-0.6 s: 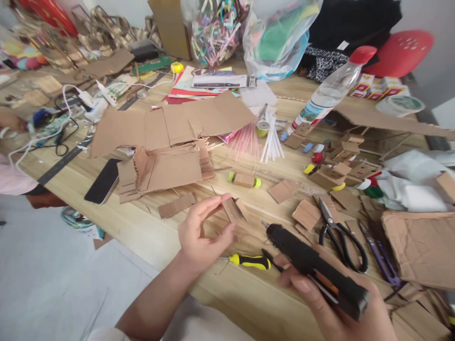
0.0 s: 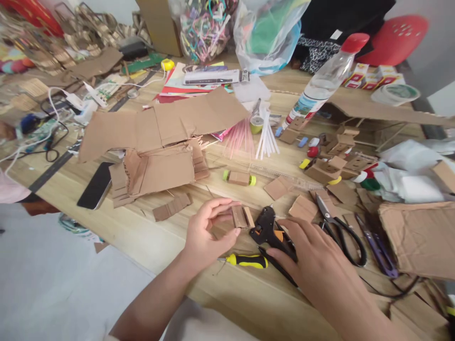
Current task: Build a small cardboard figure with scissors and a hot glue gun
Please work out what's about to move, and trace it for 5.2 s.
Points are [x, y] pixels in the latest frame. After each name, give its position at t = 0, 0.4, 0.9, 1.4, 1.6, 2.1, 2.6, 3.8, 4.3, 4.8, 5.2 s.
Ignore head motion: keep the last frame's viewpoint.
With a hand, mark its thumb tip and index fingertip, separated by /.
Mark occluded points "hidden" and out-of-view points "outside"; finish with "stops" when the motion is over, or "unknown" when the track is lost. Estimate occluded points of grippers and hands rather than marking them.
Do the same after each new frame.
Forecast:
small folded cardboard piece: [242, 217] [252, 227] stops
left hand: [238, 224]/[233, 203] [248, 236]/[245, 213] [241, 235]/[248, 215] [241, 237]/[250, 217] [242, 238]/[250, 217] [242, 240]/[250, 218] [243, 241]/[251, 217] [243, 239]/[245, 215] [243, 239]/[244, 215] [247, 240]/[244, 215] [247, 241]/[244, 215]
right hand: [268, 239]/[269, 228] [256, 232]/[250, 220] [256, 234]/[249, 226] [255, 235]/[248, 226] [255, 234]/[248, 227] [257, 236]/[247, 228] [255, 238]/[246, 229] [257, 234]/[249, 229] stops

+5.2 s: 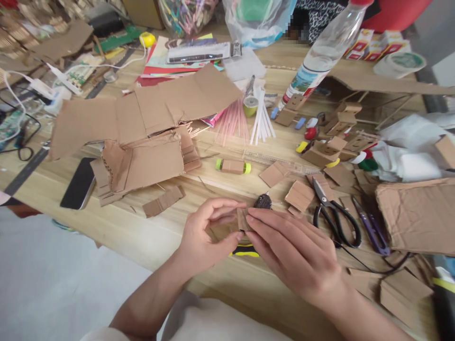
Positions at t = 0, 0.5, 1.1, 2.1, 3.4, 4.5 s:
left hand: [242, 233]/[238, 207] [239, 233]/[238, 207] [237, 233]/[238, 209] [243, 220]/[232, 202] [238, 220]/[240, 221] [217, 205]/[221, 197]
right hand: [251, 228]/[245, 224] [251, 229]/[243, 222] [247, 231]/[244, 225] [247, 223]/[236, 212] [249, 218]/[249, 225] [253, 215]/[252, 227]

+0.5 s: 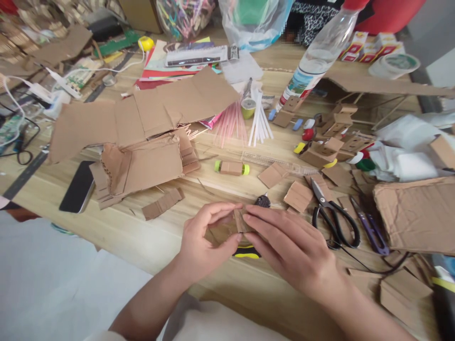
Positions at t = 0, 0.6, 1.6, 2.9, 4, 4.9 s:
left hand: [238, 234]/[236, 208] [236, 235]/[237, 210] [242, 222]/[231, 203] [237, 222]/[239, 223] [216, 206]/[220, 199] [247, 220]/[236, 207]
right hand: [250, 230]/[242, 223] [245, 233]/[243, 226] [246, 224]/[234, 214] [248, 220]/[247, 227] [252, 217]/[251, 229] [251, 224]/[241, 230]

